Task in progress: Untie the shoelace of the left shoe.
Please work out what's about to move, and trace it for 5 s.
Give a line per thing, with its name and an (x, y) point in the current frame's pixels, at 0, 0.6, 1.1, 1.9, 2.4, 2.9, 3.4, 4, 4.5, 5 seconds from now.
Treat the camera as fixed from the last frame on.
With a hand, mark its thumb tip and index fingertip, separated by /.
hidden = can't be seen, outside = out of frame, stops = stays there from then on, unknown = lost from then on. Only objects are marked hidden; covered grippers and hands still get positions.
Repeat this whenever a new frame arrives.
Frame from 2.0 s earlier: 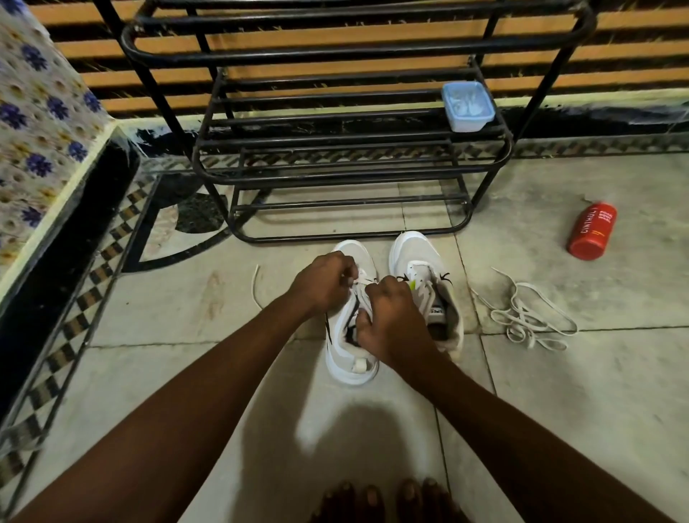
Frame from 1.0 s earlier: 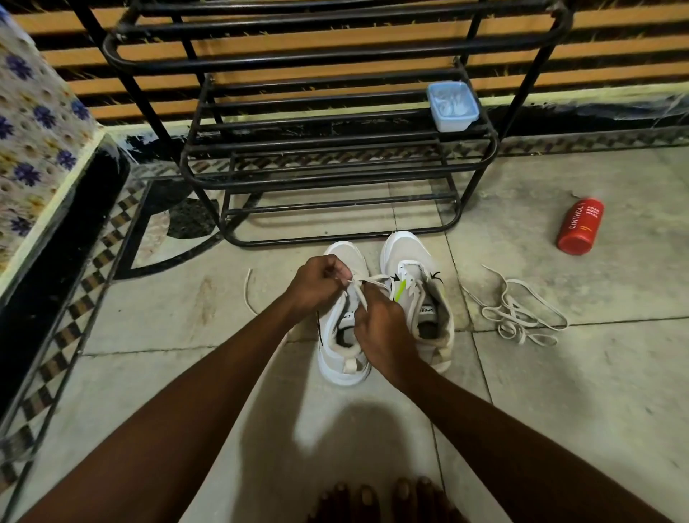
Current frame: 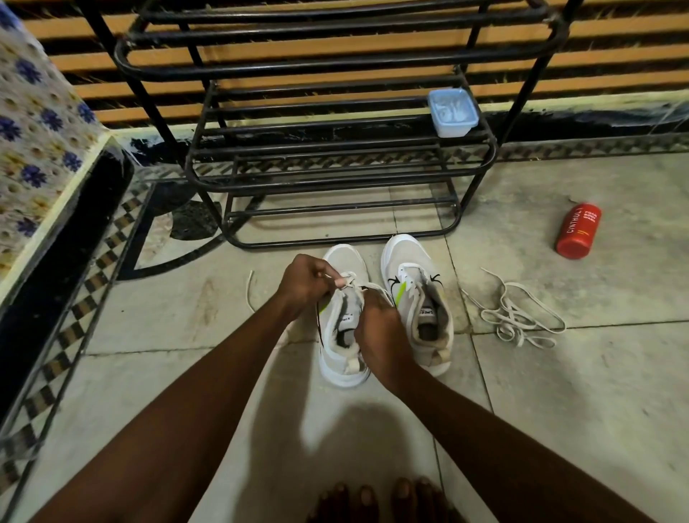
off-white shoelace: (347, 283) (347, 284) (354, 287) (341, 281) (319, 274) (330, 281) (333, 283) (343, 286) (325, 279) (336, 276)
left hand: (343, 284)/(339, 283) (336, 277)/(344, 276) (342, 283)/(347, 272) (340, 266)/(341, 258) (277, 234)/(279, 237) (319, 266)/(318, 270) (327, 257)/(325, 264) (331, 284)/(349, 281) (308, 270)/(320, 275) (320, 303)/(328, 276)
right hand: (370, 316)/(366, 293) (368, 321)/(365, 301) (370, 318)/(365, 299) (369, 320)/(365, 307) (369, 317)/(366, 303) (369, 313)/(366, 300) (371, 315)/(366, 307) (368, 312)/(364, 300) (362, 320)/(364, 308) (364, 309)/(366, 279)

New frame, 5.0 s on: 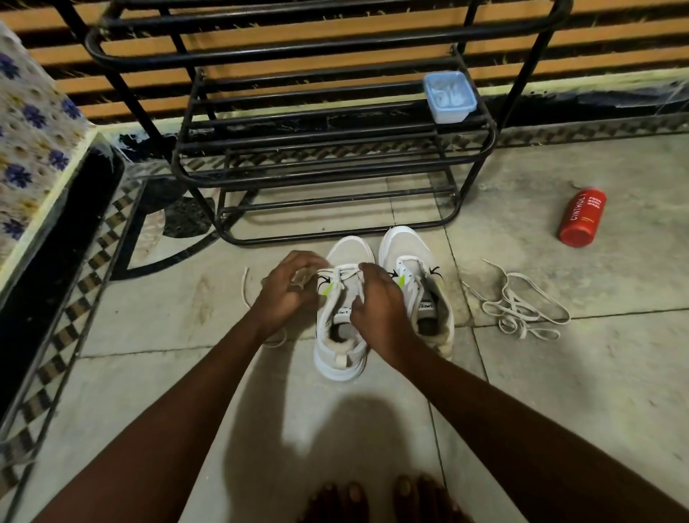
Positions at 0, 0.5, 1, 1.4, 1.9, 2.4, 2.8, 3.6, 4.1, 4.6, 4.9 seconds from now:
off-white shoelace: (332, 272) (338, 274) (352, 268) (346, 269) (354, 264) (362, 264) (356, 271) (357, 265) (376, 251) (374, 248) (376, 259)
left hand: (316, 300)/(324, 271) (345, 329)/(335, 267) (348, 335)/(334, 272) (350, 333)/(336, 273) (352, 333)/(337, 280) (352, 334)/(338, 276) (352, 334)/(337, 280) (353, 337)/(336, 289) (353, 335)/(339, 283) (353, 335)/(335, 290) (351, 336)/(335, 291)
right hand: (361, 304)/(363, 274) (353, 275)/(347, 271) (368, 250)/(369, 251) (347, 250)/(351, 260) (364, 241)/(359, 241) (390, 230)/(393, 228) (374, 271)/(376, 267) (383, 252)/(372, 252) (421, 192)/(418, 188) (411, 206)/(404, 214) (430, 184)/(422, 199)

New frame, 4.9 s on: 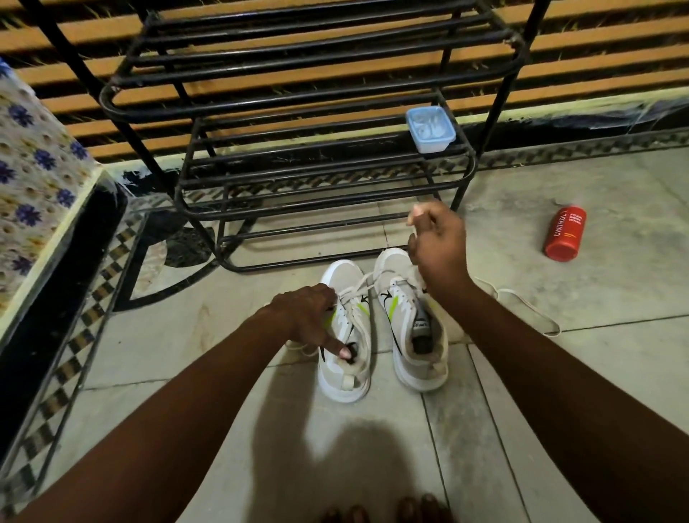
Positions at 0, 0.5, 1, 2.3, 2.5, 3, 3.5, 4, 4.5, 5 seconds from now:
off-white shoelace: (369, 281) (363, 286) (357, 286) (344, 293) (341, 293) (306, 289) (310, 307) (299, 303) (300, 290) (314, 320)
left hand: (349, 357)/(332, 313) (350, 357)/(333, 311) (350, 356)/(333, 303) (320, 302)/(321, 294) (319, 293)/(321, 289) (245, 240)/(256, 226) (312, 289)/(314, 290) (278, 241)/(289, 252) (262, 241)/(276, 243) (331, 295)/(310, 276)
right hand: (416, 209)/(409, 224) (398, 283)/(401, 277) (372, 276)/(382, 274) (349, 326)/(340, 310) (353, 326)/(347, 316) stops

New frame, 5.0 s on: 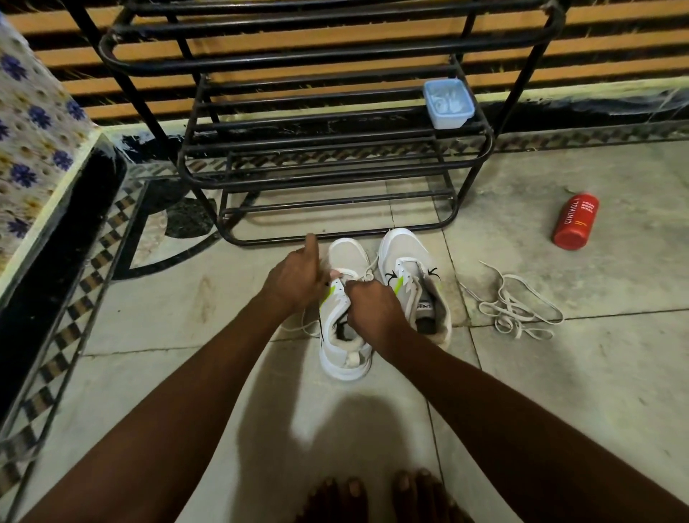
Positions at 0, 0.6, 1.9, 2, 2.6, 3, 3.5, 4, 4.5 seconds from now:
off-white shoelace: (318, 297) (299, 272) (311, 288) (310, 288) (305, 288) (307, 327) (301, 327) (304, 323) (273, 314)
left hand: (335, 272)/(315, 253) (250, 205)/(267, 216) (324, 271)/(315, 277) (320, 270)/(314, 277) (300, 263)/(294, 268) (319, 279)/(322, 261) (317, 276)/(325, 276) (324, 277)/(318, 275) (304, 345)/(302, 321)
right hand: (359, 305)/(354, 298) (360, 303)/(352, 296) (365, 298)/(353, 295) (365, 298)/(353, 295) (362, 298)/(349, 287) (362, 297)/(351, 291) (366, 294)/(356, 285) (373, 293)/(362, 280) (354, 286)/(354, 279)

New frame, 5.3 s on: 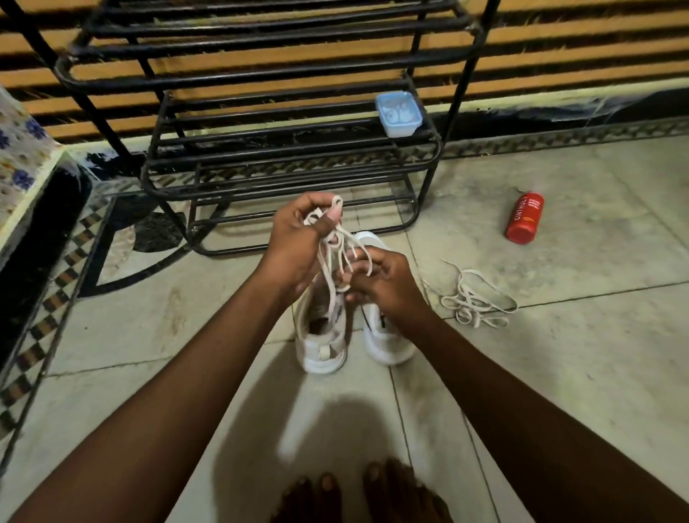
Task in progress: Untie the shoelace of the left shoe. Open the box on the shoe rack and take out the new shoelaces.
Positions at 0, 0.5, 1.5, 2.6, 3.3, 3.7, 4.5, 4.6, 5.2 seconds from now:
off-white shoelace: (337, 246) (469, 245) (469, 304) (455, 308) stops
small white plastic box: (399, 121) (399, 121) (399, 121) (400, 119) (353, 170) (308, 196) (297, 242) (296, 246) (300, 266)
blue plastic lid: (399, 110) (399, 110) (399, 110) (400, 110) (353, 160) (307, 187) (296, 235) (295, 241) (297, 258)
left hand: (339, 215)/(338, 206) (463, 223)/(464, 213) (457, 304)/(454, 299) (388, 130)/(391, 112) (320, 173)/(327, 161) (281, 185)/(289, 175) (281, 217)/(287, 216) (281, 222)/(293, 223) (286, 239)/(295, 241)
right hand: (343, 279)/(342, 263) (485, 259)/(483, 251) (479, 319)/(480, 311) (420, 116)/(421, 101) (379, 171)/(380, 169) (329, 200)/(337, 197) (298, 231)/(316, 218) (299, 237)/(319, 223) (300, 248)/(298, 216)

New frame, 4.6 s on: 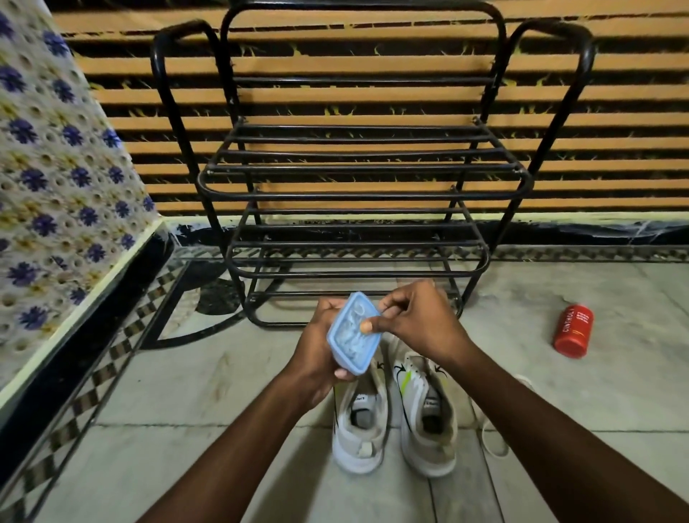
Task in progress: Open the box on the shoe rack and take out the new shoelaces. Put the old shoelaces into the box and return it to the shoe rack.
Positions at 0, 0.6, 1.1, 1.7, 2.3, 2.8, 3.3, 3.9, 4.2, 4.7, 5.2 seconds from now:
small white plastic box: (353, 335) (352, 355) (269, 362) (229, 389) (265, 392) (256, 387) (248, 389) (371, 379) (451, 375) (538, 457) (542, 488)
blue plastic lid: (355, 332) (356, 349) (304, 385) (264, 439) (276, 442) stops
bundle of white shoelaces: hidden hidden (269, 357) (230, 385) (270, 392) (276, 357) (282, 364) stops
left hand: (345, 313)/(355, 316) (345, 328)/(353, 331) (265, 350)/(274, 355) (223, 377)/(241, 378) (255, 382)/(265, 370) (244, 377)/(246, 371) (227, 380)/(238, 377) (351, 353)/(373, 369) (467, 406)/(444, 354) (514, 486)/(509, 435) (533, 522)/(517, 450)
right hand: (360, 330)/(378, 319) (359, 339)/(360, 310) (328, 373)/(327, 367) (304, 450)/(287, 442) (260, 413)/(259, 382) (281, 369)/(283, 368) (295, 365)/(289, 346) (390, 353)/(388, 349) (481, 376)/(475, 359) (578, 458)/(561, 443) (559, 477)/(564, 472)

